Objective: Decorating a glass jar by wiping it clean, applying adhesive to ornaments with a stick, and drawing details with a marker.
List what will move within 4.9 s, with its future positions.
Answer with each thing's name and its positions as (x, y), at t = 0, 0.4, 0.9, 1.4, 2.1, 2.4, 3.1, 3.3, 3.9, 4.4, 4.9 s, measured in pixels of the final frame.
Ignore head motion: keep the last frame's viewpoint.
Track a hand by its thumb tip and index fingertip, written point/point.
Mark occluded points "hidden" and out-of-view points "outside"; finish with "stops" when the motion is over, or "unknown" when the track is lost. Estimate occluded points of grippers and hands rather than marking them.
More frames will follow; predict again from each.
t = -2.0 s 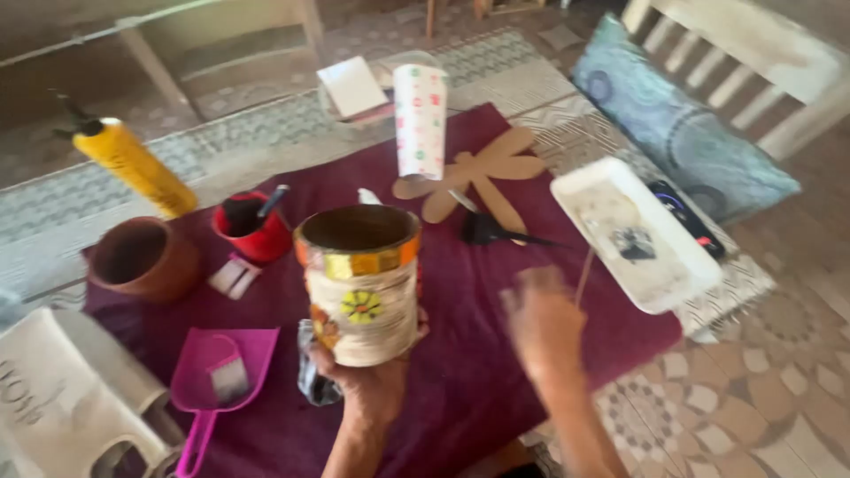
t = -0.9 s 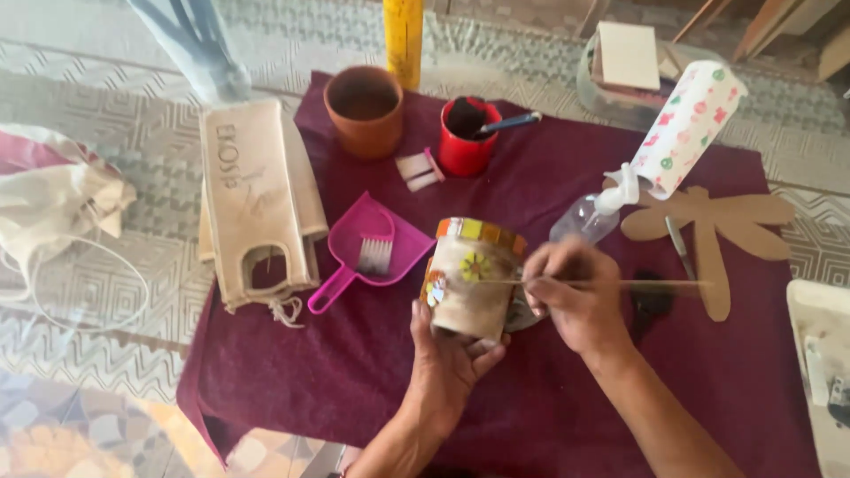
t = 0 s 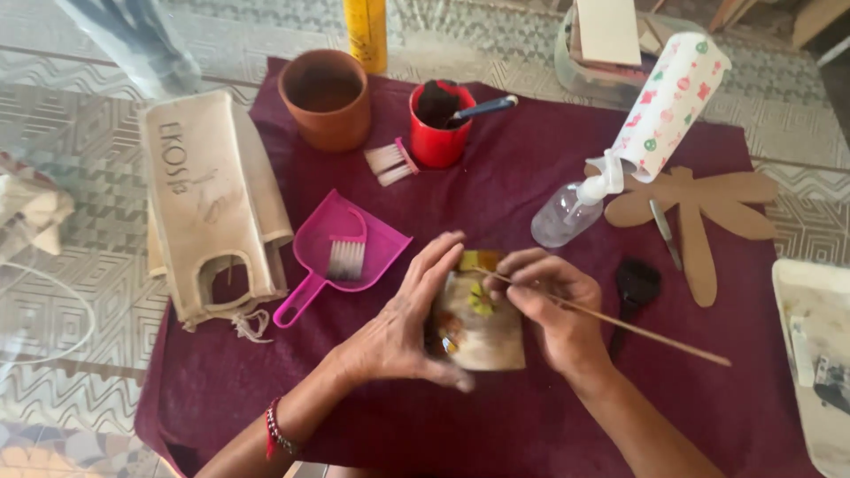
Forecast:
long wooden skewer: (602, 316) (646, 390) (614, 391) (599, 390) (590, 390) (642, 384) (650, 381) (647, 385) (653, 383) stops
right hand: (507, 292)/(514, 282) (523, 339)/(547, 347) (517, 340)/(541, 355) (511, 342)/(532, 353) (508, 340)/(531, 352) (514, 326)/(537, 340) stops

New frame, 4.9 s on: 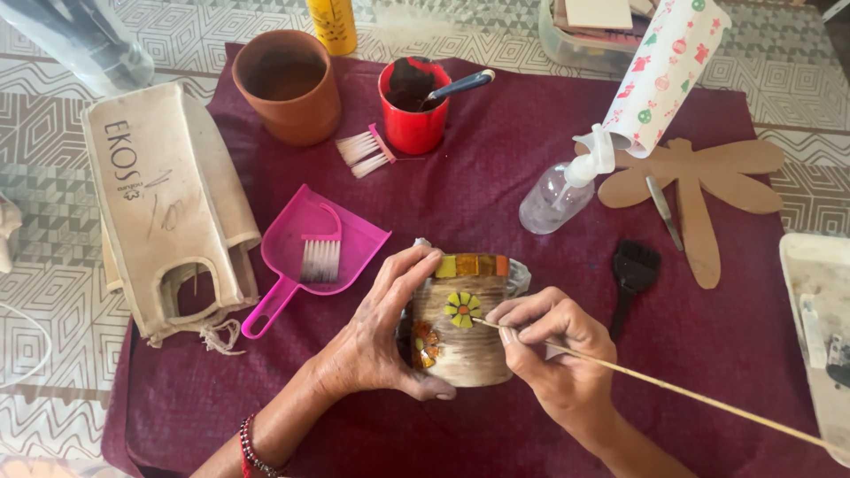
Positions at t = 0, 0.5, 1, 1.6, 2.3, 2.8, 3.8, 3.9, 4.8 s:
long wooden skewer: (659, 384) (660, 384) (662, 387) (665, 377) (629, 398) (641, 399) (625, 399) stops

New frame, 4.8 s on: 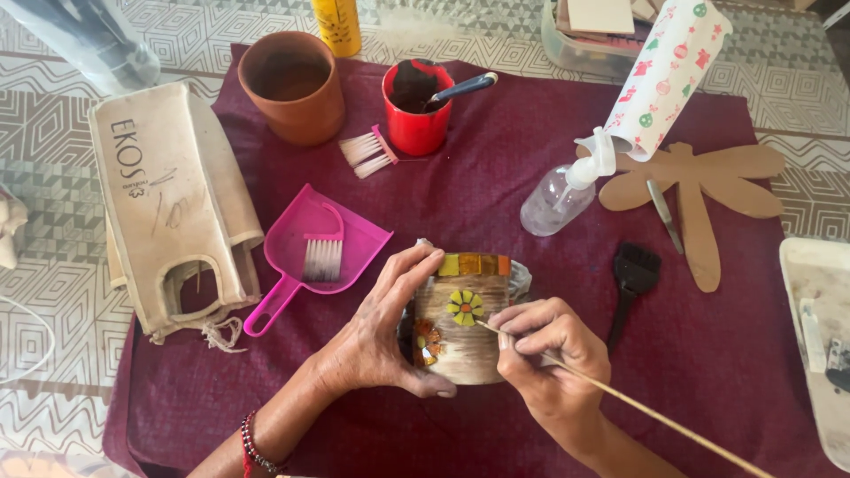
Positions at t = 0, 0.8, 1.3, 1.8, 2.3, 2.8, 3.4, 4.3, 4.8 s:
long wooden skewer: (627, 400) (648, 395) (650, 395) (658, 387) (659, 388) (659, 387) (663, 381) (664, 385) (656, 388)

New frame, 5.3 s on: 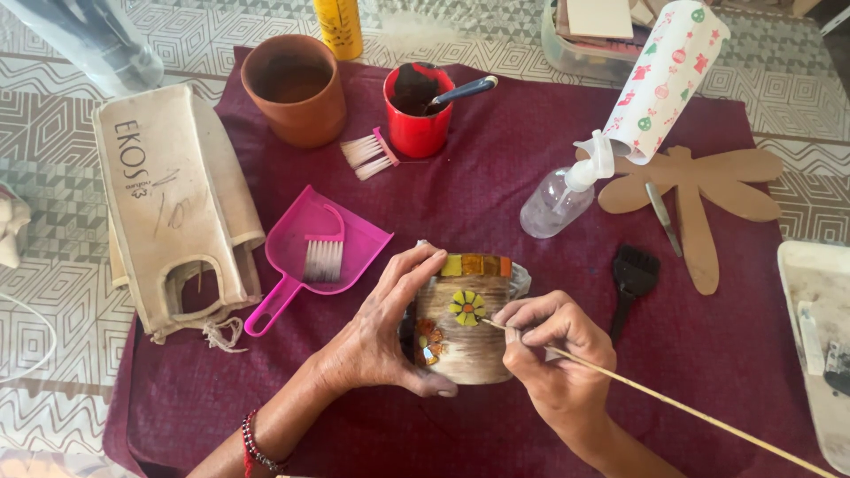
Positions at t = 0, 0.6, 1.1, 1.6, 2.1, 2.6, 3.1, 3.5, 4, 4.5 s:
long wooden skewer: (645, 392) (637, 396) (579, 404) (604, 399) (588, 401) (612, 398) (589, 398) (594, 396) (638, 391) (571, 400)
right hand: (507, 331)/(534, 351) (500, 337)/(526, 355) (497, 336)/(523, 361) (497, 338)/(524, 356) (495, 338)/(520, 358) (504, 336)/(530, 356) (493, 335)/(518, 355) (496, 334)/(524, 354) (505, 333)/(532, 352) (490, 333)/(514, 358)

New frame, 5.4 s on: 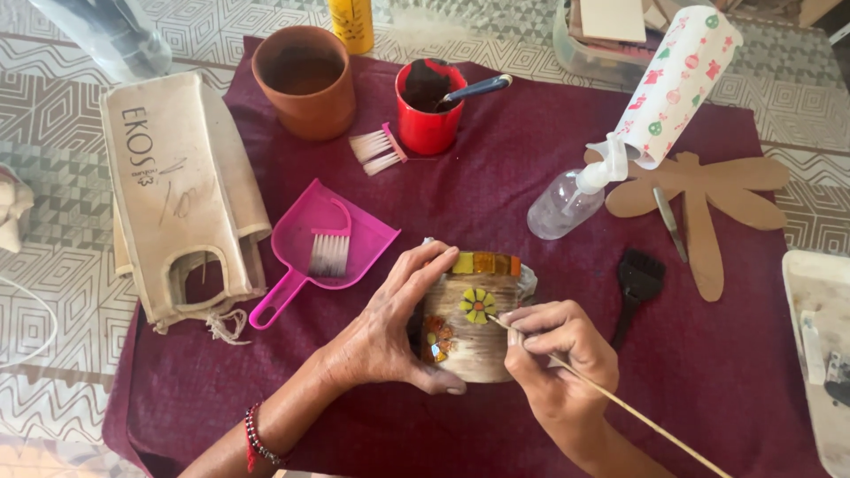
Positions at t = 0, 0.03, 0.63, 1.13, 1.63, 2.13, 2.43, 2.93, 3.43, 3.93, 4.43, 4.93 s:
long wooden skewer: (612, 397) (612, 397) (659, 398) (664, 393) (673, 389) (659, 397) (665, 393) (667, 376) (676, 307) (683, 257) (669, 330) (675, 321)
left hand: (461, 396)/(455, 255) (460, 396)/(456, 255) (460, 396)/(455, 255) (460, 396)/(456, 256) (460, 396)/(456, 256) (461, 397)/(458, 256) (460, 396)/(456, 257) (461, 395)/(459, 256) (453, 397)/(457, 249) (459, 389)/(474, 271) stops
right hand: (507, 335)/(533, 358) (508, 333)/(534, 356) (514, 336)/(543, 357) (514, 332)/(540, 350) (517, 334)/(543, 352) (519, 331)/(547, 352) (517, 334)/(541, 348) (553, 323)/(553, 317) (520, 297)/(524, 292) (519, 302)/(535, 302) (512, 322)/(528, 324) (511, 320)/(527, 321)

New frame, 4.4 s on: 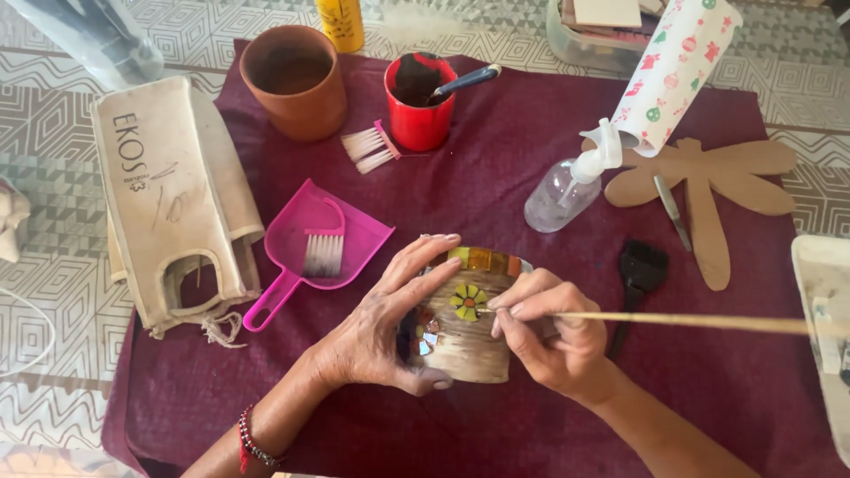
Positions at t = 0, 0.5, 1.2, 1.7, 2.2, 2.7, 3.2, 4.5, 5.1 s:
long wooden skewer: (664, 320) (671, 310) (679, 257) (676, 234) (673, 371) (677, 275) (676, 246) (655, 203) (620, 402)
right hand: (503, 316)/(519, 318) (502, 315)/(517, 315) (505, 309)/(520, 307) (511, 299)/(529, 300) (501, 324)/(513, 327) (504, 313)/(516, 310) (505, 312)/(515, 306) (511, 299)/(520, 297) (502, 335)/(514, 338)

